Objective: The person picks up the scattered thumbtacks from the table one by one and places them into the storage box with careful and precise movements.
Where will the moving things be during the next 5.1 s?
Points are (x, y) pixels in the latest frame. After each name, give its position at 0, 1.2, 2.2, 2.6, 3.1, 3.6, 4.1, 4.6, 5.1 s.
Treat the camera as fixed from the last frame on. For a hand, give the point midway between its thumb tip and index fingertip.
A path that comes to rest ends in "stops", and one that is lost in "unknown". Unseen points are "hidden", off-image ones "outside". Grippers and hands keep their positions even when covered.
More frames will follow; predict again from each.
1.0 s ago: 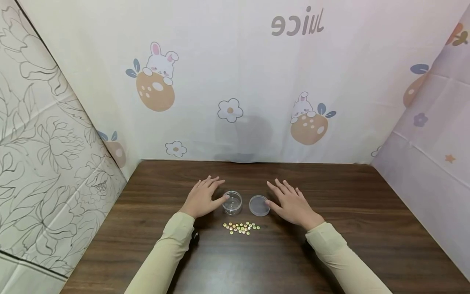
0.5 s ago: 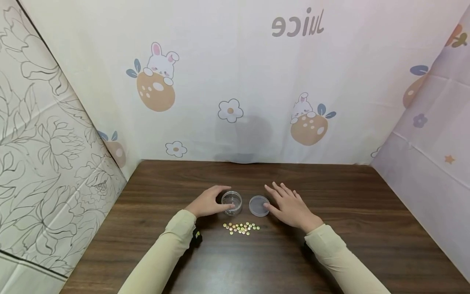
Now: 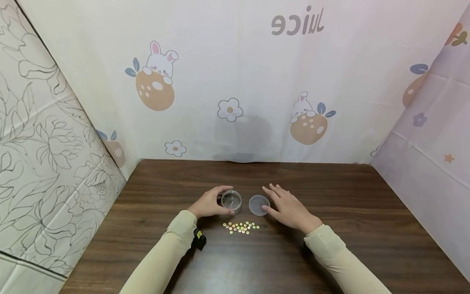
gold thumbtack: (258, 227) (258, 227) (257, 226) (254, 218) (249, 208) (239, 199) (235, 198) hidden hidden
right hand: (270, 199) (264, 222) (268, 229) (263, 222) (256, 210) (246, 201) (243, 199) (250, 204) (258, 215)

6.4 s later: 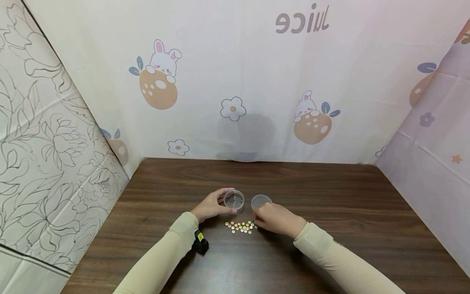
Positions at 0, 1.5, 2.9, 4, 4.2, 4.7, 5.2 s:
gold thumbtack: (256, 222) (241, 199) hidden hidden hidden hidden hidden
right hand: (265, 223) (249, 201) (253, 202) (264, 222) (265, 225) stops

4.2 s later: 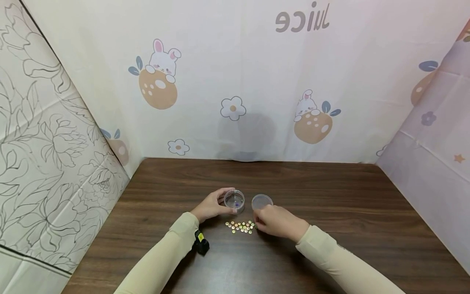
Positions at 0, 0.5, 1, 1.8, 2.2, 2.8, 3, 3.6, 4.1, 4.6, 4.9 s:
gold thumbtack: (256, 226) (256, 226) (256, 225) (254, 219) (250, 212) (242, 201) (240, 199) (238, 197) hidden hidden hidden
right hand: (266, 225) (266, 227) (266, 227) (263, 220) (258, 212) (250, 203) (248, 200) (246, 199) (252, 201) (258, 216) (260, 221)

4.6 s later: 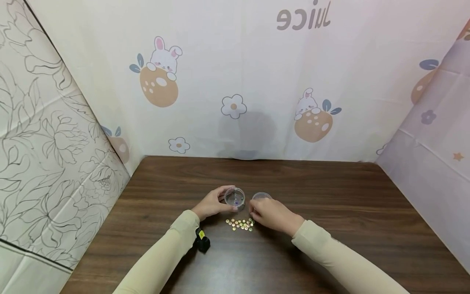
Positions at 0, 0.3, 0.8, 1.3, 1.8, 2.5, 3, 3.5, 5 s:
gold thumbtack: (253, 223) (253, 223) (253, 222) (253, 221) (252, 216) (244, 204) (240, 198) (238, 196) hidden
right hand: (259, 214) (260, 219) (262, 221) (261, 220) (260, 216) (252, 205) (248, 200) (247, 196) (255, 210)

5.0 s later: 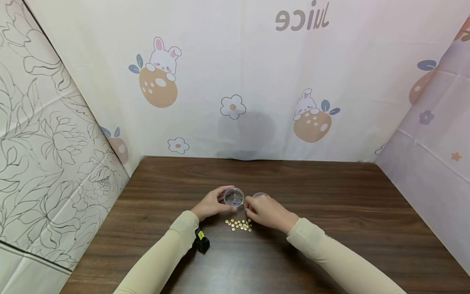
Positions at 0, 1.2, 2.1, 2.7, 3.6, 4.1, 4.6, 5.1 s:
gold thumbtack: (249, 220) (249, 219) (249, 218) (246, 211) (241, 200) (240, 198) hidden hidden
right hand: (254, 210) (257, 219) (259, 217) (253, 209) (248, 198) (247, 199) (249, 198) (254, 214)

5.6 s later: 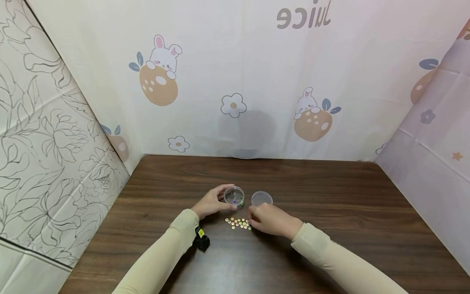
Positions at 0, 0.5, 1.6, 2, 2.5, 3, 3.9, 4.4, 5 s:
gold thumbtack: (250, 224) (251, 223) (251, 221) (250, 217) (243, 201) (240, 197) hidden hidden hidden
right hand: (257, 222) (259, 223) (258, 221) (257, 218) (250, 202) (246, 198) (250, 204) (256, 219) (259, 228)

